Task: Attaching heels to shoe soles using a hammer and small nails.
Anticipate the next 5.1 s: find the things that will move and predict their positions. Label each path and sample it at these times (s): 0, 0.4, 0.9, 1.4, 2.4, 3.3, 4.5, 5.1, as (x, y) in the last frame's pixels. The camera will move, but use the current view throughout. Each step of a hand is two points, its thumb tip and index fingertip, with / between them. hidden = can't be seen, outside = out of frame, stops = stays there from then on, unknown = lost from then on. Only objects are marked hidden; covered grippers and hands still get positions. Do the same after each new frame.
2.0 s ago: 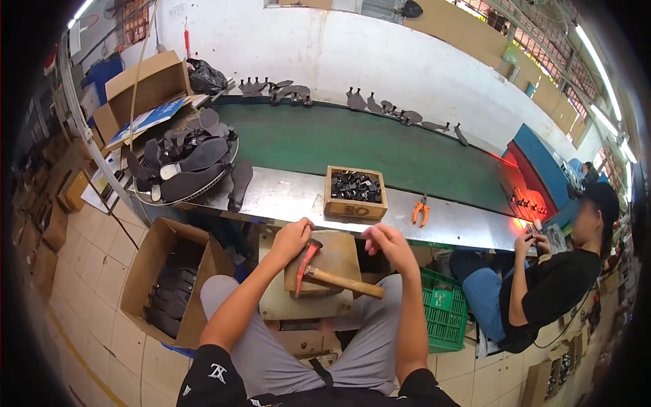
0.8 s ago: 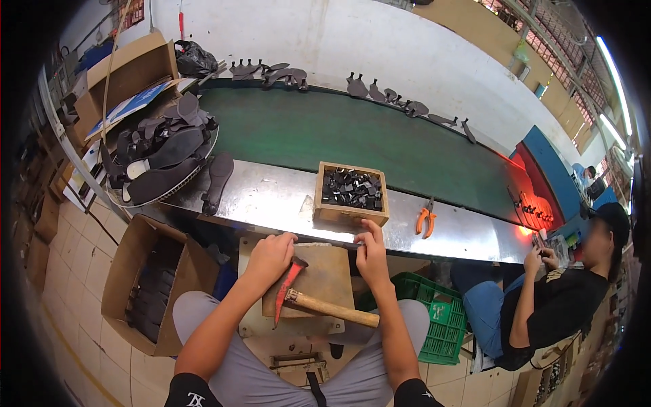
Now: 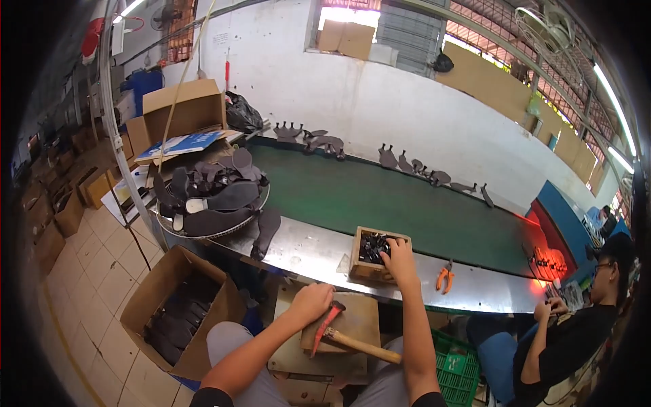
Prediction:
orange-handled pliers: (446, 276) (446, 276) (446, 276) (446, 276) (446, 276) (446, 276) (444, 263) (434, 274)
small black heel tip: hidden hidden hidden (396, 251) (409, 246) hidden hidden hidden
right hand: (382, 252)/(389, 241) (392, 254)/(393, 250) (400, 257)/(399, 253) (395, 257)/(396, 251) (410, 251)/(407, 249) (408, 260)/(409, 256) (456, 262)/(447, 270) (442, 266)/(438, 277)

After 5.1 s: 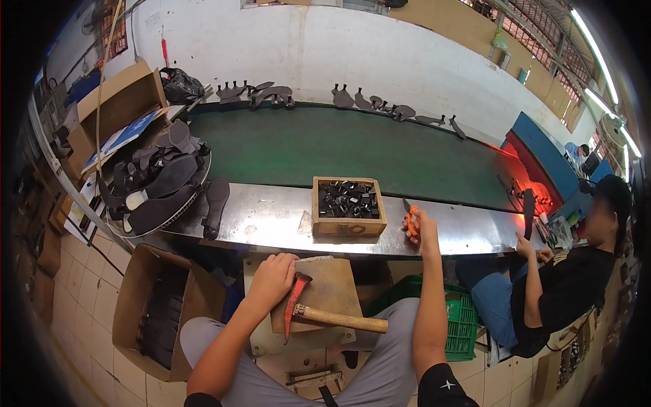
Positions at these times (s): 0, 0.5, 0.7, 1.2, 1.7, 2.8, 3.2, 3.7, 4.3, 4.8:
red-headed hammer with wooden handle: (319, 315) (319, 315) (319, 315) (319, 315) hidden (421, 326) (449, 295) (414, 293) (378, 291) (348, 266)
dark grey heeled shoe sole: hidden (453, 218) (453, 218) (456, 218) (289, 341) (344, 324) (344, 324) (344, 324) (344, 324) (307, 315)
small black heel tip with pin: hidden hidden hidden hidden hidden (359, 190) (382, 234) (360, 300) (334, 313) (318, 283)
left hand: (294, 264)/(294, 262) (294, 263)/(295, 260) (295, 264)/(296, 260) (289, 251)/(285, 238) (324, 364)/(296, 331) (361, 205)/(356, 205) (373, 225)/(380, 237) (349, 290)/(354, 304) (309, 280)/(310, 285) (309, 273)/(306, 255)
right hand: (419, 209)/(416, 223) (413, 212)/(415, 223) (427, 222)/(431, 224) (458, 221)/(460, 220) (340, 317)/(355, 275) (400, 330)/(395, 335) (417, 297)/(414, 288) (364, 313)/(371, 288) (341, 315)/(345, 309) (327, 289)/(326, 283)

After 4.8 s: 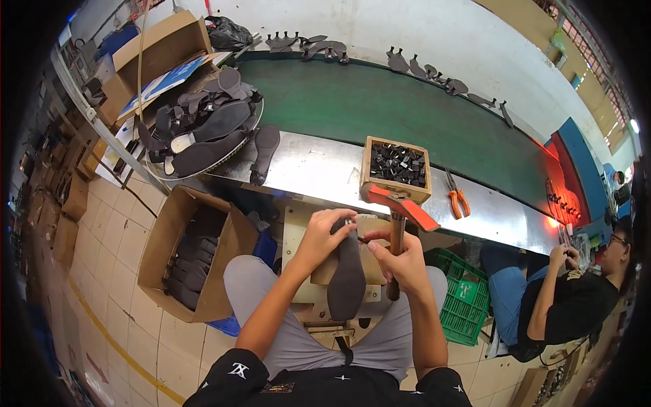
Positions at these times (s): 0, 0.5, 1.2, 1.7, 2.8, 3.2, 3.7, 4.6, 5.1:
red-headed hammer with wooden handle: (398, 229) (387, 226) (376, 218) (361, 221) (445, 273) (441, 276) (369, 242) (364, 270) (364, 270)
dark grey heeled shoe sole: (348, 270) (345, 277) (347, 275) (347, 276) (346, 277) (351, 275) (353, 337) (335, 401) (335, 319)
small black heel tip with pin: (363, 240) (353, 240) (347, 227) hidden (347, 227) (350, 226) (358, 291) (379, 386) (325, 255)
left hand: (354, 229)/(353, 212) (353, 251)/(352, 234) (353, 236)/(348, 218) (349, 233)/(346, 220) (352, 246)/(333, 200) (353, 248)/(328, 197) (358, 304)/(354, 298) (364, 399)/(372, 400) (331, 265)/(326, 259)
right hand: (371, 247)/(370, 242) (363, 238)/(362, 237) (358, 227)/(357, 219) (359, 230)/(357, 218) (406, 276)/(408, 249) (409, 278)/(405, 253) (369, 257)/(375, 231) (383, 398)/(380, 375) (403, 316)/(400, 293)

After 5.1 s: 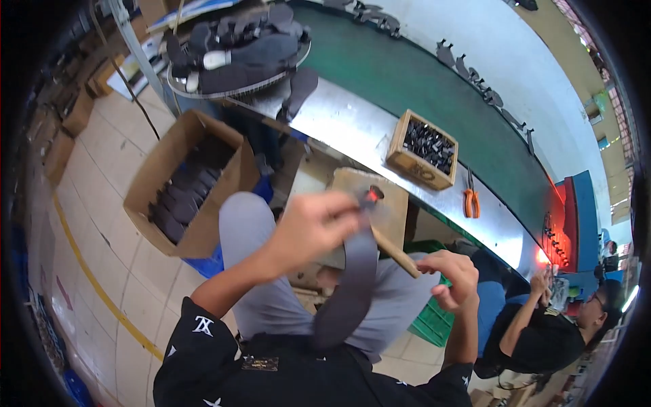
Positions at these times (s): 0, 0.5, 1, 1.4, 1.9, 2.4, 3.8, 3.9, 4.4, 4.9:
red-headed hammer with wooden handle: (384, 242) (384, 242) (380, 234) (375, 245) (411, 275) (435, 300) (492, 249) (499, 247) (507, 336) (492, 327)
dark grey heeled shoe sole: (354, 280) (323, 92) stops
dark grey heeled shoe sole: hidden hidden hidden hidden hidden hidden (450, 268) (423, 269) (365, 233) (383, 230)
small black heel tip with pin: (366, 207) (309, 117) (319, 117) stops
square tan work block: (368, 212) (368, 212) (368, 212) (369, 215) (363, 227) (360, 231) (363, 215) stops
left hand: (364, 220)/(356, 213) (310, 119)/(307, 116) (357, 174)/(355, 168) (372, 173)/(358, 175) (380, 184)/(363, 185) (360, 185)/(349, 183) (443, 270)/(463, 209) (424, 273)/(446, 209) (376, 194)/(378, 147) (422, 140)/(420, 138)
right hand: (420, 293)/(419, 269) (452, 295)/(438, 298) (413, 251)/(420, 242) (386, 269)/(411, 241) (398, 284)/(411, 279) (412, 292)/(411, 285) (465, 248)/(461, 232) (468, 245)/(468, 225) (485, 316)/(481, 308) (473, 306)/(471, 298)

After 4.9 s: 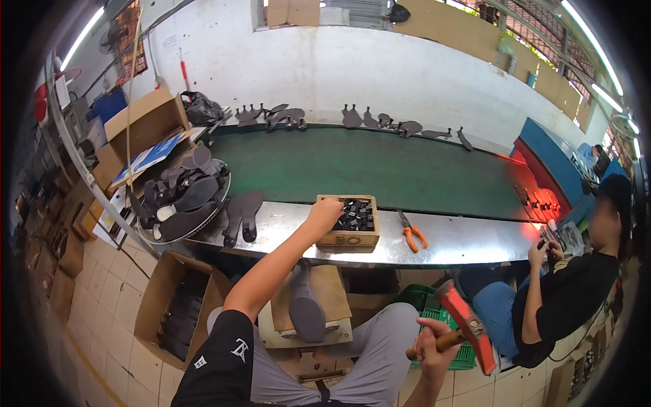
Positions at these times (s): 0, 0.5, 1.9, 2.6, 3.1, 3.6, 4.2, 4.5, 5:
red-headed hammer with wooden handle: (455, 337) (425, 297) (317, 282) (333, 285) (334, 299) (335, 296) (359, 280) (311, 308) (316, 313)
dark grey heeled shoe sole: (305, 303) (305, 303) (320, 325) (321, 328) (322, 329) (321, 326) (319, 352) (311, 381) (292, 403)
small black heel tip with pin: hidden (354, 269) hidden (310, 286) (312, 285) (314, 299) (317, 317) (313, 343) (326, 386)
left hand: (341, 212)/(339, 211) (346, 275)/(349, 274) (310, 291)/(302, 264) (312, 294)/(312, 282) (311, 295)/(312, 284) (316, 301)/(283, 259) (314, 326)/(315, 316) (321, 358)/(311, 364) (326, 402)/outside
right hand: (428, 328)/(423, 322) (391, 295)/(391, 286) (317, 290)/(315, 278) (332, 303)/(332, 289) (332, 316)/(333, 302) (332, 318)/(334, 300) (351, 299)/(352, 277) (321, 317)/(313, 297) (341, 399)/(339, 384)

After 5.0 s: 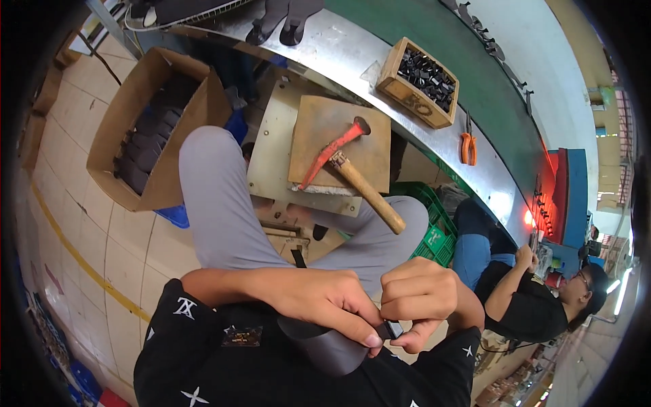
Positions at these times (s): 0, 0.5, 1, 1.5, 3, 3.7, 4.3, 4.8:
dark grey heeled shoe sole: (331, 346) (350, 283) (305, 13) (297, 13) stops
small black heel tip with pin: (393, 329) (384, 231) (302, 36) (289, 33) stops
left hand: (376, 346)/(373, 352) (378, 253)/(373, 241) (320, 38)/(308, 30) (301, 81)/(292, 65) (287, 119)/(286, 100) (294, 117)/(292, 101) stops
right hand: (390, 341)/(385, 313) (418, 282)/(406, 246) (455, 372)/(444, 353) (423, 402)/outside (401, 192)/(405, 195) stops

